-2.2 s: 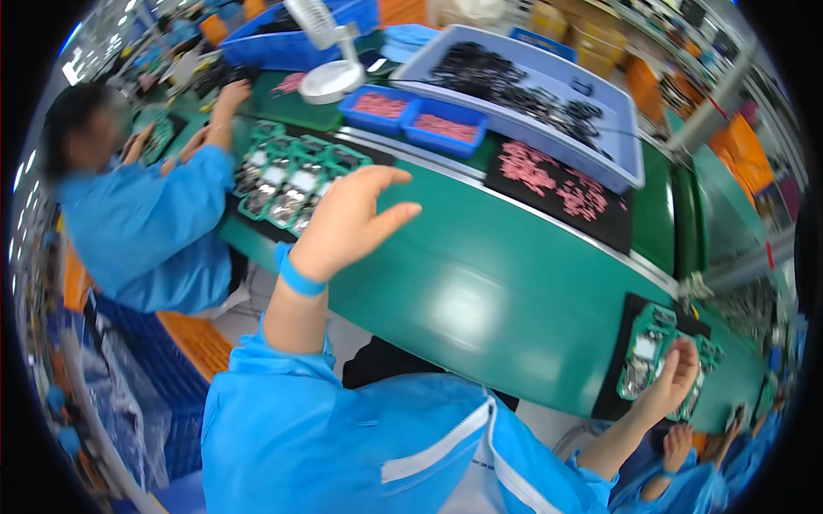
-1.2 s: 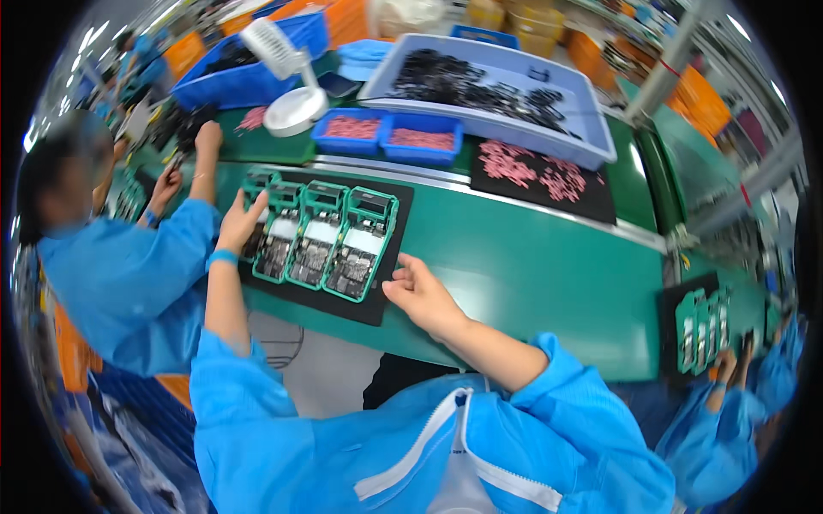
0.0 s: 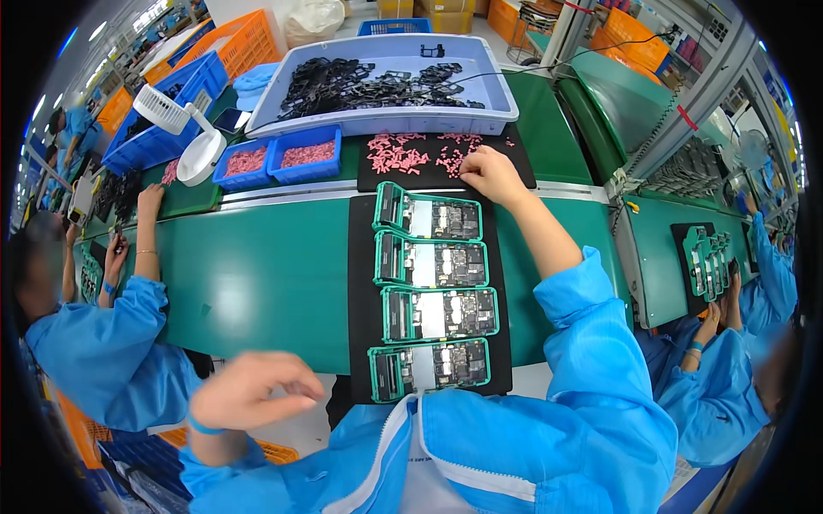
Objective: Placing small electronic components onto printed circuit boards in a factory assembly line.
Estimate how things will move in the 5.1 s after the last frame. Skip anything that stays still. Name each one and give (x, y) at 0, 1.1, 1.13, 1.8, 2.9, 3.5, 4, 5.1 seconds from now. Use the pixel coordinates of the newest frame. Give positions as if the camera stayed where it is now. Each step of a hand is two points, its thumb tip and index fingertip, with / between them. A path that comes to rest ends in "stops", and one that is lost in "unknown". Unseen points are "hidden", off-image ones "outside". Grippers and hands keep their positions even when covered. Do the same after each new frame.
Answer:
left hand: (314, 407)/(321, 397) (455, 168)/(454, 166) (455, 169)/(454, 167) (464, 197)/(460, 197) (454, 212)/(451, 213) (452, 168)/(449, 165) (454, 159)/(452, 156) (483, 255)/(477, 252)
right hand: (464, 177)/(465, 173) (496, 203)/(497, 204) (497, 204)/(498, 205) (502, 208)/(503, 208) (474, 248)/(475, 245) (488, 235)/(478, 228) (479, 165)/(479, 163) (510, 262)/(513, 262)

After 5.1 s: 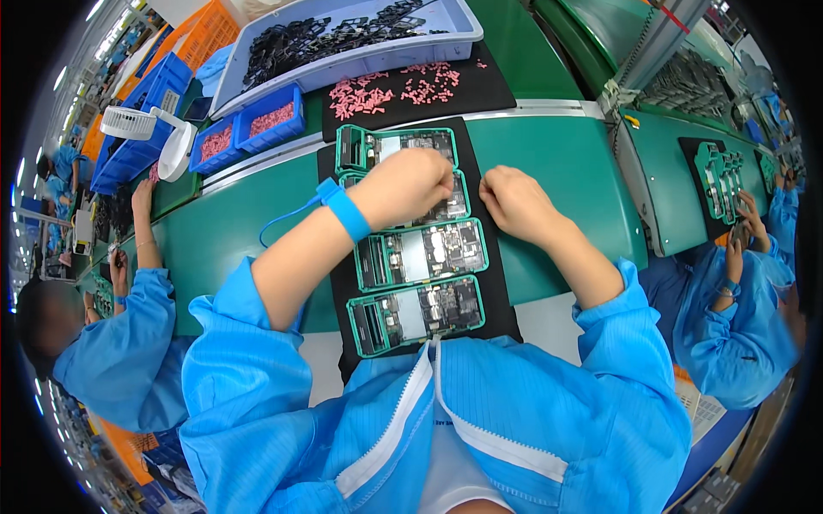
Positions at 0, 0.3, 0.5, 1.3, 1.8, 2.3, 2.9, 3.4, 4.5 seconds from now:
left hand: (447, 190)/(441, 188) (454, 232)/(448, 229) (452, 236)/(449, 235) (435, 258)/(432, 255) (417, 246)/(419, 243) (325, 136)/(325, 132) (361, 103)/(359, 103) (352, 107)/(348, 107) (417, 163)/(418, 161)
right hand: (487, 194)/(491, 194) (490, 201)/(493, 200) (492, 206)/(495, 203) (457, 307)/(459, 304) (461, 320)/(456, 311) (439, 171)/(439, 166) (380, 103)/(385, 101) (380, 108)/(384, 104) (475, 164)/(477, 162)

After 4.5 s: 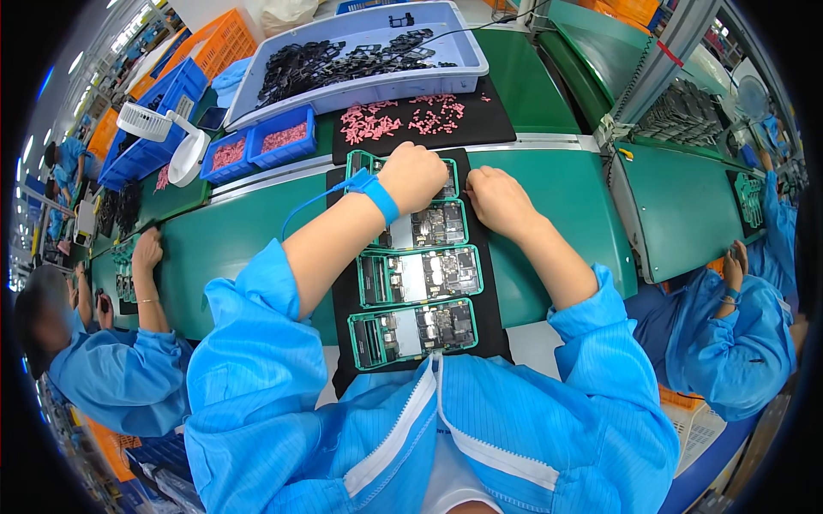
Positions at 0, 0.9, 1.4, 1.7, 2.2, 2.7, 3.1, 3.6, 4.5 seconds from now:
black tray with four green phone fixtures: (414, 251) (414, 251) (414, 251) (414, 251) (414, 251) (418, 254) (534, 232) (623, 227) (703, 239)
left hand: (421, 187)/(422, 186) (412, 202)/(414, 196) (294, 215)/(296, 204) (288, 228)/(289, 219) (289, 228)/(291, 220) (291, 224)/(294, 218) (292, 220)/(295, 214) (382, 145)/(383, 145) (376, 221)/(370, 225)
right hand: (474, 191)/(476, 189) (441, 232)/(443, 231) (436, 241)/(439, 237) (434, 239)/(436, 237) (461, 219)/(442, 208) (447, 172)/(456, 164) (624, 212)/(637, 208) (684, 240)/(688, 242) (433, 131)/(436, 130)

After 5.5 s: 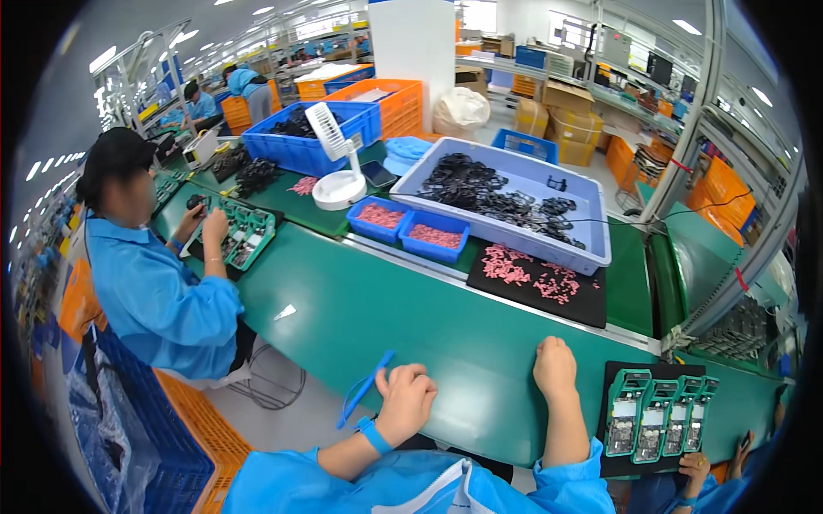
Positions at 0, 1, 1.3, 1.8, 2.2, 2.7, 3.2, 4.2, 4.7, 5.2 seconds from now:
black tray with four green phone fixtures: (235, 234) (235, 234) (235, 234) (235, 234) (235, 234) (317, 289) (351, 315) (481, 387) (489, 387) (489, 387)
left hand: (429, 392)/(429, 391) (405, 381)/(403, 381) (415, 386)/(414, 386) (434, 397)/(433, 394) (412, 386)/(410, 384) (260, 249)/(259, 249) (284, 262)/(284, 264) (434, 468)/(436, 473) (402, 463)/(405, 463) (390, 466)/(400, 461)
right hand: (541, 351)/(542, 350) (541, 350)/(543, 350) (517, 357)/(517, 355) (456, 396)/(456, 397) (460, 398)/(460, 398) (482, 362)/(481, 363) (406, 341)/(408, 341) (514, 311)/(514, 312) (541, 322)/(543, 320) (532, 328)/(534, 327)

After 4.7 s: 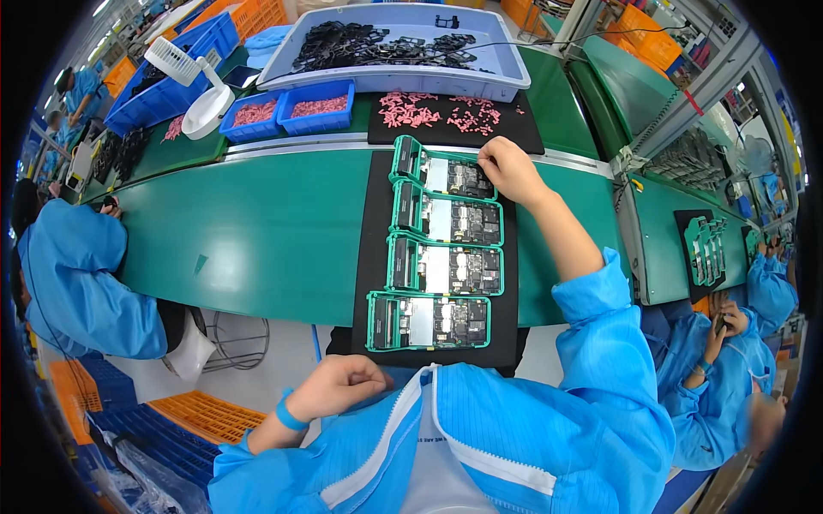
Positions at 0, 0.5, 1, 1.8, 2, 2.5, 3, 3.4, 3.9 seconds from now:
left hand: (382, 385)/(386, 383) (370, 394)/(379, 383) (377, 426)/(387, 417) (394, 396)/(389, 393) (389, 392)/(386, 389) (271, 286)/(267, 280) (380, 205)/(375, 202) (376, 206)/(372, 205) (372, 206)/(374, 205)
right hand: (482, 161)/(484, 158) (473, 171)/(475, 169) (478, 186)/(468, 180) (476, 184)/(468, 178) (481, 179)/(473, 173) (488, 169)/(479, 165) (481, 157)/(480, 157) (478, 158)/(478, 157) (485, 167)/(477, 162)

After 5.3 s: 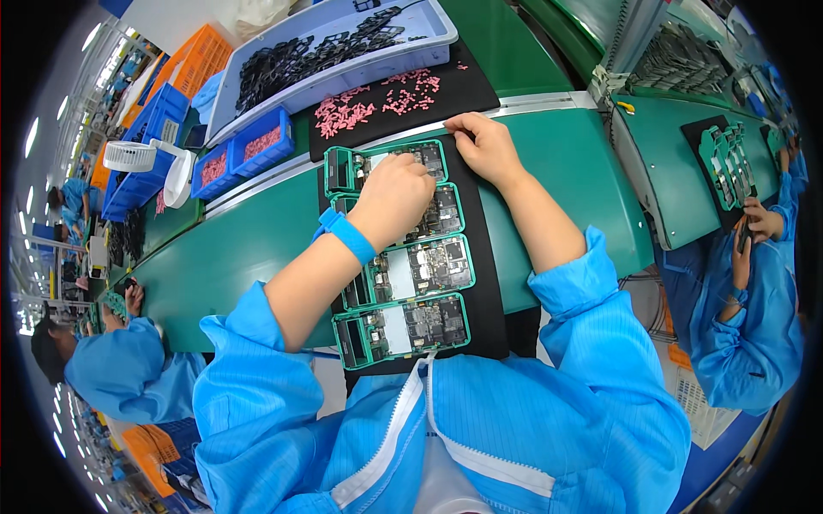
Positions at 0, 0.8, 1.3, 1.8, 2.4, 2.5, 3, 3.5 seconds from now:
left hand: (425, 195)/(419, 196) (272, 297)/(273, 263) (277, 143)/(282, 125) (398, 97)/(398, 94) (406, 105)/(403, 104) (404, 105)/(402, 103) (405, 116)/(401, 114) (435, 250)/(430, 247)
right hand: (458, 132)/(450, 124) (441, 124)/(439, 119) (420, 100)/(421, 96) (442, 100)/(437, 95) (450, 114)/(452, 112) (458, 127)/(461, 127) (467, 169)/(469, 170) (471, 172)/(471, 172)

